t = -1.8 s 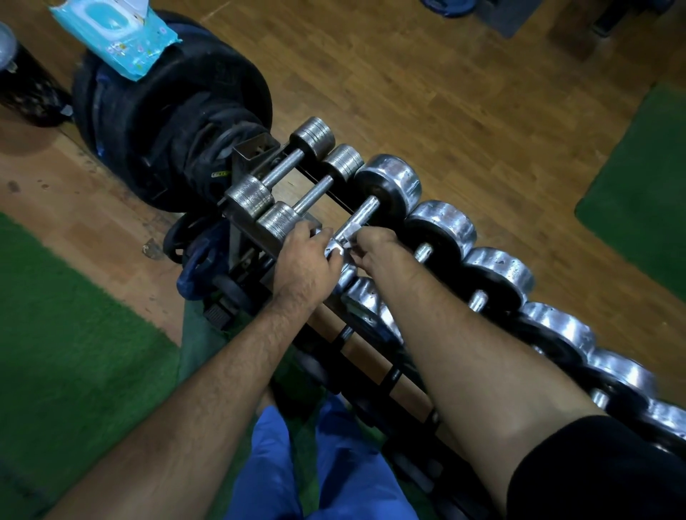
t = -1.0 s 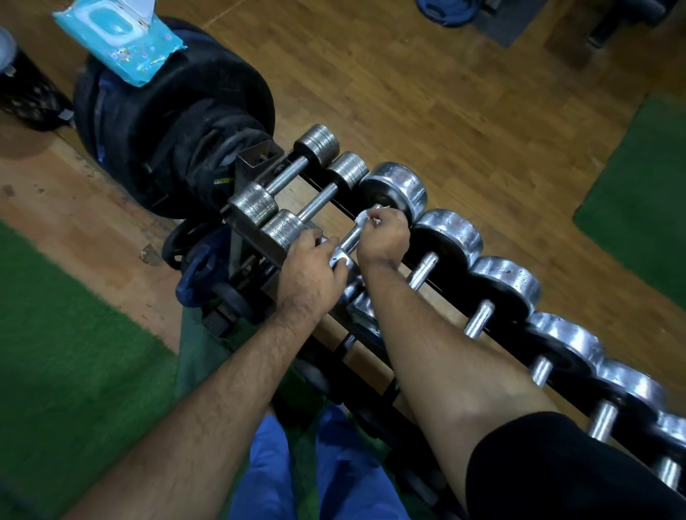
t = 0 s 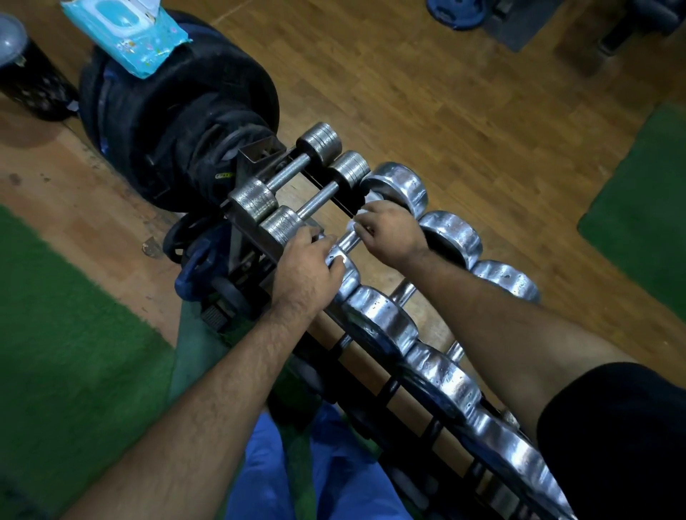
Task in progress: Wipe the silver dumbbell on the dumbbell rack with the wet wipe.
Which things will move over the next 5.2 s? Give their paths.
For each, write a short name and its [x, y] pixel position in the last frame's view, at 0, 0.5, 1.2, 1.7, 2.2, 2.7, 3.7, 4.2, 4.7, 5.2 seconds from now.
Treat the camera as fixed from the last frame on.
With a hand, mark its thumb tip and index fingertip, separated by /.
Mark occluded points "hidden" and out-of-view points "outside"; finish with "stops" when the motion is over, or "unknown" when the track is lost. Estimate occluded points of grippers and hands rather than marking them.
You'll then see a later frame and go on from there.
white wet wipe: [371, 201] [355, 225] [410, 282] [408, 284] [417, 272] [419, 266] [432, 271] [434, 266] [427, 276] [418, 292]
left hand: [340, 255]/[329, 233] [341, 260]/[333, 237] [379, 315]/[375, 301] [402, 322]/[383, 293] [401, 321]/[383, 295] [407, 323]/[402, 294] [404, 321]/[398, 297] [402, 322]/[400, 304] [402, 323]/[398, 306] [401, 323]/[394, 300]
right hand: [358, 222]/[360, 226] [358, 242]/[352, 243] [415, 282]/[408, 271] [411, 314]/[387, 299] [416, 290]/[402, 282] [408, 288]/[397, 289] [441, 277]/[438, 267] [432, 263]/[413, 270] [425, 288]/[419, 284] [414, 296]/[414, 300]

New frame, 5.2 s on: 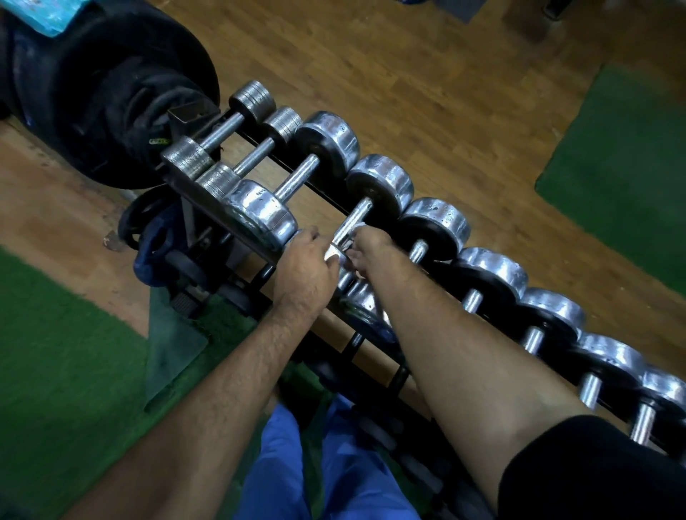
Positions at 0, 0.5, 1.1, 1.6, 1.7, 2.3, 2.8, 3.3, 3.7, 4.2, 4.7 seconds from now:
white wet wipe: [355, 232] [340, 235] [325, 233] [330, 231] [331, 227] [332, 228] [341, 239] [348, 233] [344, 230] [339, 226] [334, 221]
right hand: [352, 237]/[351, 238] [341, 249]/[345, 250] [333, 243]/[329, 237] [339, 239]/[333, 232] [349, 234]/[340, 230] [341, 245]/[339, 241] [349, 244]/[330, 237] [352, 242]/[341, 232] [346, 229]/[343, 228] [360, 234]/[352, 228] [361, 237]/[353, 238]

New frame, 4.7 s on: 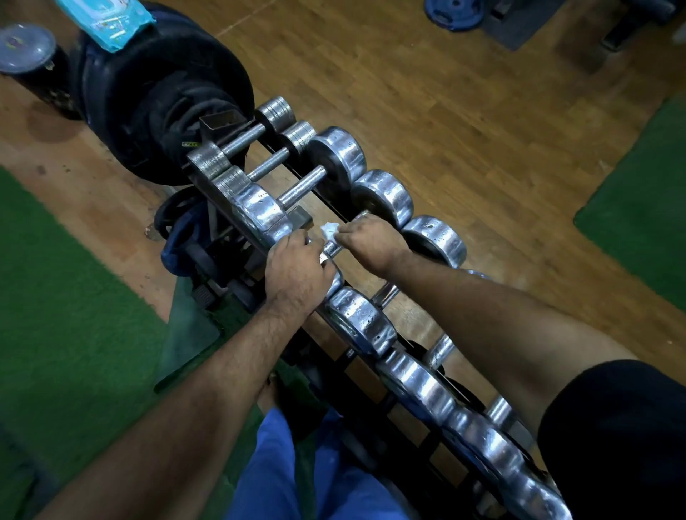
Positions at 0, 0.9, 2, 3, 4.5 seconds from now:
white wet wipe: [330, 229] [385, 290] [381, 284] [378, 285] [415, 284]
left hand: [329, 258]/[318, 238] [330, 309]/[341, 290] [369, 315]/[363, 296] [373, 315]/[364, 299] [387, 314]/[373, 313]
right hand: [355, 247]/[347, 247] [380, 293]/[386, 288] [391, 308]/[380, 299] [396, 303]/[378, 288] [416, 280]/[413, 277]

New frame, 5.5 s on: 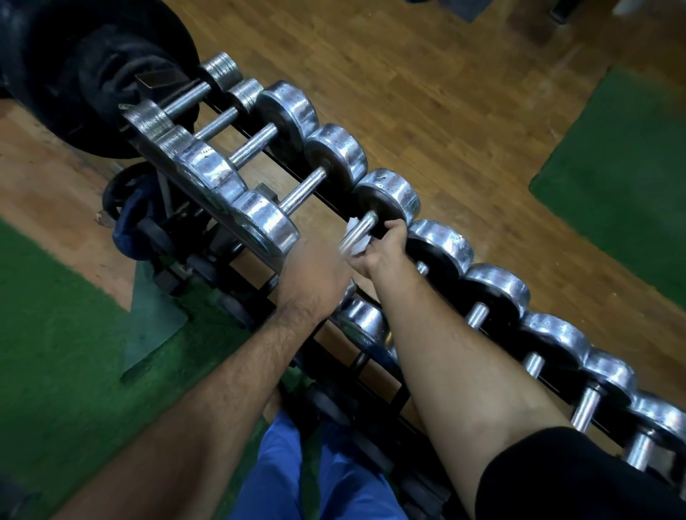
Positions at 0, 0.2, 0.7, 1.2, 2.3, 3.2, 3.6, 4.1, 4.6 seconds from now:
white wet wipe: [357, 235] [346, 245] [372, 226] [354, 256] [389, 306] [383, 305] [387, 296] [413, 272] [413, 274]
left hand: [341, 263]/[332, 260] [338, 264]/[320, 240] [339, 263]/[326, 241] [337, 271]/[307, 247] [393, 330]/[377, 299] [396, 325]/[376, 294] [398, 325]/[382, 294] [399, 325]/[386, 297] [398, 327]/[385, 299]
right hand: [378, 220]/[352, 229] [366, 225]/[339, 242] [382, 208]/[371, 216] [360, 240]/[349, 251] [407, 328]/[391, 314] [410, 326]/[383, 308] [413, 324]/[390, 300] [431, 299]/[414, 267] [438, 294]/[405, 271]

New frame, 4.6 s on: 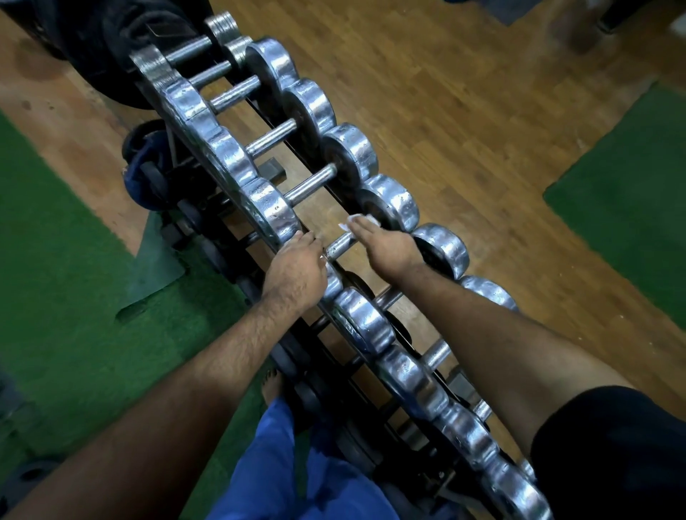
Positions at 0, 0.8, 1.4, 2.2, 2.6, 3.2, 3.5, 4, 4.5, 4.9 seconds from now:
white wet wipe: [357, 222] [362, 218] [364, 232] [363, 228] [361, 225] [345, 240] [358, 226] [357, 226] [339, 240] [344, 235]
right hand: [379, 245]/[350, 218] [371, 235]/[364, 213] [362, 234]/[359, 227] [358, 224]/[347, 237] [375, 218]/[353, 225] [340, 234]/[347, 247] [350, 227]/[357, 240] [359, 240]/[364, 221] [355, 241]/[336, 227] [335, 240]/[336, 241]

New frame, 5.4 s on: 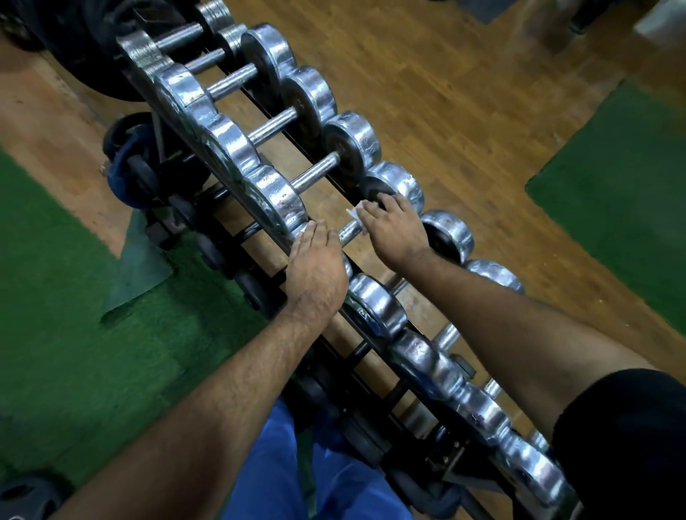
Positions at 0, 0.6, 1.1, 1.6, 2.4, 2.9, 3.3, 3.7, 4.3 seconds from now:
white wet wipe: [357, 217] [403, 260] [400, 267] [413, 260] [395, 266] [424, 251] [413, 261] [402, 272] [389, 277]
left hand: [337, 254]/[330, 222] [374, 288]/[379, 278] [390, 301]/[385, 275] stops
right hand: [372, 229]/[360, 207] [414, 267]/[409, 255] [414, 288]/[401, 274] [420, 284]/[401, 264] [425, 283]/[403, 268] [432, 276]/[412, 247] [428, 269]/[418, 258] [408, 294]/[391, 274] [407, 303]/[387, 285]

